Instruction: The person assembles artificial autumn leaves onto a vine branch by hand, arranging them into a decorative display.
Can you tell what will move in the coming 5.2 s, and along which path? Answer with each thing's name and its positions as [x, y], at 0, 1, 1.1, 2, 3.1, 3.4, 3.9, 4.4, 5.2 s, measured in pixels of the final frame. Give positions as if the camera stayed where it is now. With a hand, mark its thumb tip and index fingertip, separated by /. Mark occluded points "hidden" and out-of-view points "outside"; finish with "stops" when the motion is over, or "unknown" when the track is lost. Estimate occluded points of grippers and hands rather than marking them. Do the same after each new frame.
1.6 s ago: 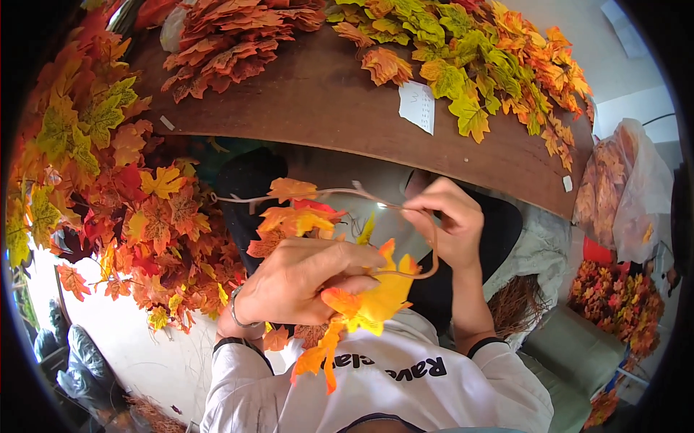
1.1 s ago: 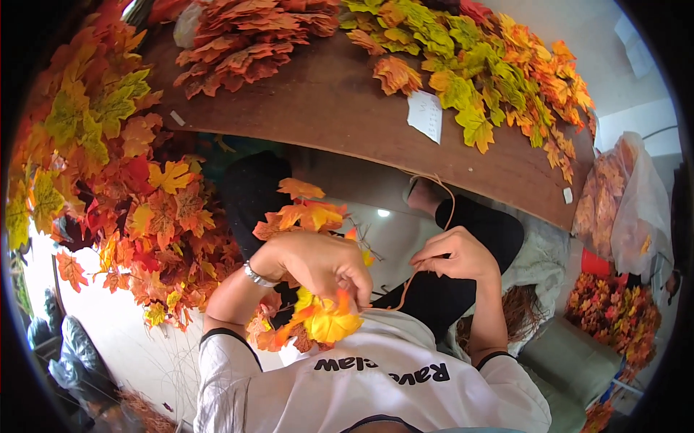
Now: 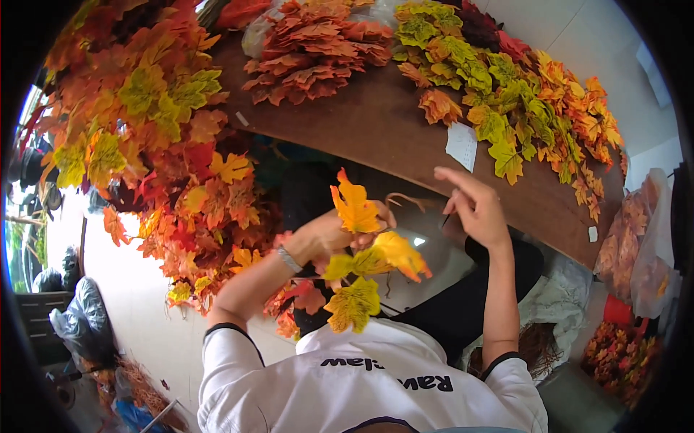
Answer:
brown vine branch with autumn leaves: [363, 247] [388, 235] [385, 232] [387, 246] [383, 240] [382, 242] [382, 217] [396, 211] [391, 213]
coral maple leaf sprig: hidden [377, 31] [392, 28] [369, 100] [389, 53] stops
coral maple leaf sprig: hidden hidden hidden hidden hidden [452, 0] [473, 165] [446, 169] [444, 172]
left hand: [385, 224]/[389, 227] [400, 229]/[415, 224] [396, 227]/[412, 219] [398, 243]/[416, 231] [396, 237]/[410, 227] [393, 234]/[408, 222] [385, 194]/[396, 178] [398, 181]/[409, 182] [394, 187]/[407, 180]
right hand: [459, 195]/[443, 173] [382, 20]/[382, 20] [388, 14]/[390, 20] [377, 130]/[378, 124] [396, 27]/[400, 20] [426, 1]/[426, 3] [462, 207]/[448, 189] [431, 193]/[427, 187] [428, 198]/[424, 179]

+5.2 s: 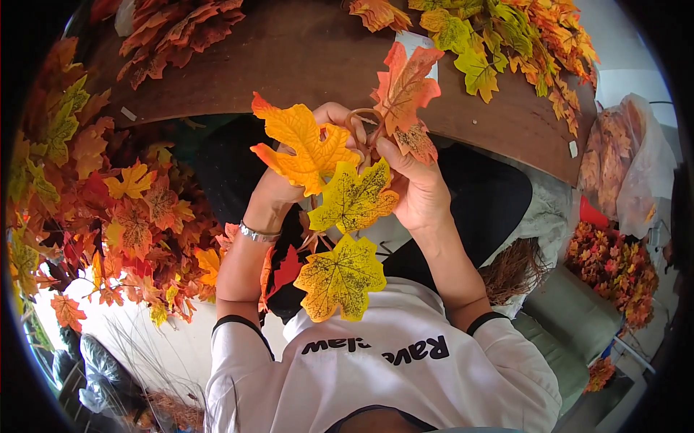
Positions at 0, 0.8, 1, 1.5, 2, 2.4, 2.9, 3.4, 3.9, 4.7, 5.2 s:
brown vine branch with autumn leaves: [342, 184] [346, 183] [344, 183] [340, 185] [350, 230] [348, 260] [359, 267] [334, 253] [294, 270] [338, 313] [347, 233]
coral maple leaf sprig: [406, 103] [429, 120] [428, 122] [420, 159] [413, 199] [396, 246] [388, 271] [339, 297] [290, 274] [354, 311] [370, 272]
left hand: [337, 146]/[355, 127] [352, 146]/[356, 135] [357, 145]/[355, 140] [364, 155]/[363, 149] [359, 206]/[360, 197] [354, 227]/[364, 216] [362, 255]/[375, 232] [351, 224]/[354, 214] [295, 260]/[307, 254] [334, 311]/[344, 314] [347, 246]/[360, 238]
right hand: [389, 145]/[377, 116] [387, 157]/[383, 142] [390, 156]/[384, 145] [414, 162]/[389, 145] [455, 179]/[421, 154] [401, 221]/[397, 197] [375, 243]/[367, 223] [345, 307]/[320, 290] [301, 297]/[286, 289] [323, 289]/[321, 284] [412, 177]/[399, 174]

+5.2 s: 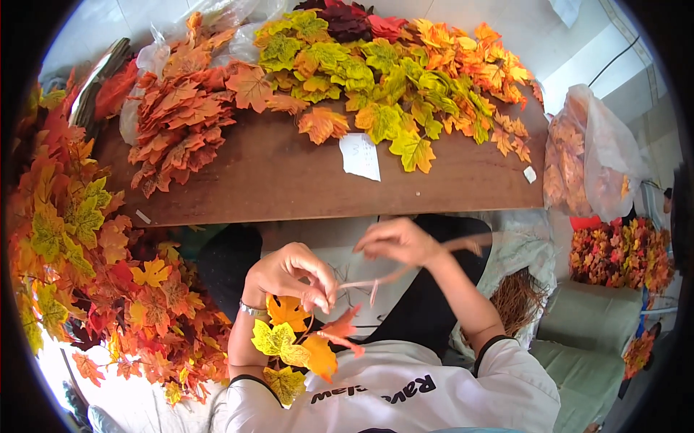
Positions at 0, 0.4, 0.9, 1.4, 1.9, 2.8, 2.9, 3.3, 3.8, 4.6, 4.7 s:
brown vine branch with autumn leaves: [320, 303] [258, 260] [279, 242] [289, 243] [311, 252] [352, 266] [352, 265] [351, 260] [358, 259] [347, 274] [347, 274]
coral maple leaf sprig: [343, 329] [314, 305] [316, 267] [320, 255] [356, 242] [391, 270] [393, 273] [394, 265] [395, 268] [387, 285] [389, 286]
red and maroon leaf sprig: [382, 27] [382, 27] [381, 28] [382, 24] [339, 162] [378, 178] [377, 175] [399, 180] [377, 178] [386, 236] [383, 232]
left hand: [321, 312]/[330, 305] [277, 280]/[270, 268] [277, 251]/[280, 250] [292, 249]/[290, 241] [317, 201]/[310, 195] [351, 232]/[341, 225] [352, 234]/[343, 226] [352, 225]/[345, 218] [348, 229]/[345, 220] [343, 252]/[347, 243] [342, 258]/[345, 248]
right hand: [370, 253]/[360, 253] [398, 49]/[393, 53] [372, 14]/[374, 12] outside [361, 148]/[344, 143] [370, 215]/[356, 213] [367, 216]/[356, 218] [368, 218]/[361, 221] [366, 227]/[361, 218] [360, 265]/[343, 250] [363, 267]/[345, 258]

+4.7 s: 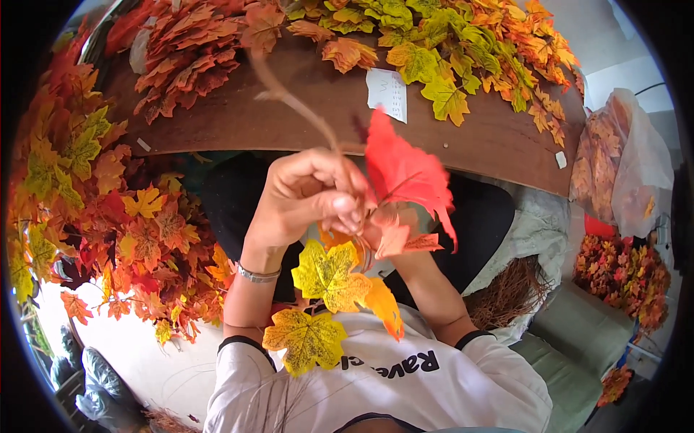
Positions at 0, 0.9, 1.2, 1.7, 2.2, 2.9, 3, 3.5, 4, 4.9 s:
brown vine branch with autumn leaves: [356, 216] [337, 210] [358, 209] [362, 190] [369, 197] [361, 210] [361, 210] [364, 210] [356, 209] [328, 213]
coral maple leaf sprig: [403, 240] hidden hidden hidden [396, 202] [383, 212] [381, 214] [370, 222] [375, 216] [380, 222]
red and maroon leaf sprig: [407, 173] [359, 183] [382, 182] [397, 173] [417, 155] [352, 223] [352, 223] [352, 219] [345, 220] [330, 222]
orange maple leaf sprig: [549, 120] [549, 120] [555, 125] [567, 127] [493, 193] [377, 117] [378, 120] [381, 131] [396, 146] [372, 170]
left hand: [353, 196]/[358, 185] [329, 189]/[325, 179] [344, 195]/[344, 186] [357, 178]/[355, 172] [378, 167]/[376, 167] [364, 177]/[359, 176] [365, 176]/[359, 175] [366, 177]/[362, 174] [361, 168]/[361, 163] [315, 183]/[314, 176]
right hand: [376, 213]/[356, 198] [571, 134]/[568, 130] [570, 123]/[571, 128] [573, 132]/[572, 136] [506, 166]/[492, 157] [394, 149]/[373, 153] [392, 151]/[373, 154] [393, 159]/[372, 165] [377, 184]/[374, 174] [372, 172]/[357, 175]

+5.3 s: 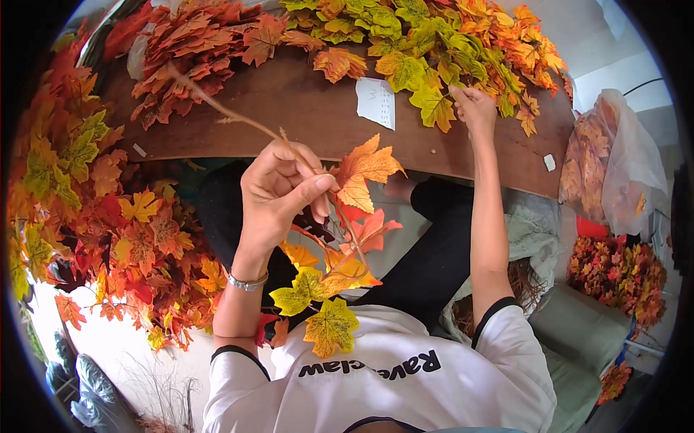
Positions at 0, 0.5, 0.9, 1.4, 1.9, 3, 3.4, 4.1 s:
brown vine branch with autumn leaves: [334, 206] [338, 210] [355, 223] [352, 218] [353, 218] [329, 214] [306, 200] [205, 317]
coral maple leaf sprig: [369, 231] [362, 232] [370, 248] [349, 267] [346, 276] hidden hidden [242, 296]
red and maroon leaf sprig: [317, 225] [321, 231] [335, 232] [337, 243] [339, 245] [317, 243] [305, 247] [218, 298]
orange maple leaf sprig: [364, 171] [366, 175] [316, 258] [311, 267] [313, 270] [308, 271] [300, 277] hidden
yellow-green maple leaf sprig: [436, 105] [473, 111] [369, 147] [342, 129] [343, 130] [344, 165] [328, 178] [197, 294]
left hand: [322, 173]/[306, 168] [331, 183]/[326, 182] [345, 189]/[347, 174] [351, 182]/[340, 164] [350, 185]/[337, 167] [295, 145]/[307, 130] [266, 161]/[281, 139] [144, 305]/[141, 296]
right hand: [455, 89]/[457, 93] [486, 130]/[480, 127] [388, 151]/[377, 144] [373, 151]/[350, 163] [371, 168]/[356, 176] [352, 208]/[339, 180] [334, 203]/[317, 197] [249, 221]/[244, 216]

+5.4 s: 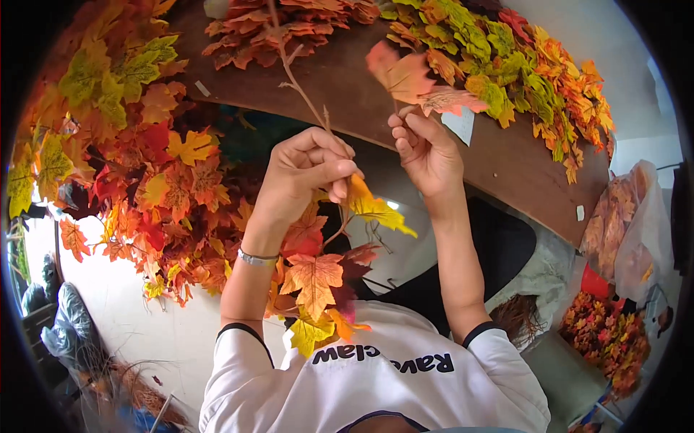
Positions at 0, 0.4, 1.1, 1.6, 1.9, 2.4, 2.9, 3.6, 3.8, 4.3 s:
brown vine branch with autumn leaves: [342, 211] [372, 214] [378, 220] stops
coral maple leaf sprig: [414, 84] [403, 123] [427, 125] [434, 119] [418, 120] [433, 124] [422, 122] [423, 124] [430, 131] [441, 147]
coral maple leaf sprig: [358, 258] [379, 252] [392, 281] [397, 294] [397, 294] [397, 294] [397, 296] [396, 298] stops
red and maroon leaf sprig: [314, 247] [343, 254] [348, 268] [357, 264] stops
orange maple leaf sprig: [312, 279] [338, 274] [337, 289] [340, 283] [340, 283] [340, 282] [339, 281] [338, 281] [338, 283] [334, 286]
yellow-green maple leaf sprig: [377, 209] [405, 226] [412, 229] [415, 241] [412, 239] [411, 236] [409, 237] [410, 235] [411, 235] [405, 239]
left hand: [345, 158]/[347, 151] [383, 175]/[379, 165] [388, 185]/[378, 178] [389, 186]/[378, 178] [389, 187]/[376, 179] [389, 179]/[379, 169] [388, 175]/[377, 168] stops
right hand: [416, 114]/[406, 111] [398, 168]/[391, 161] [412, 164]/[400, 152] [421, 158]/[401, 156] [421, 160]/[402, 157] [410, 168]/[400, 157] [413, 161]/[398, 152] [408, 166]/[401, 152] [408, 171]/[403, 158] [405, 179]/[399, 166]

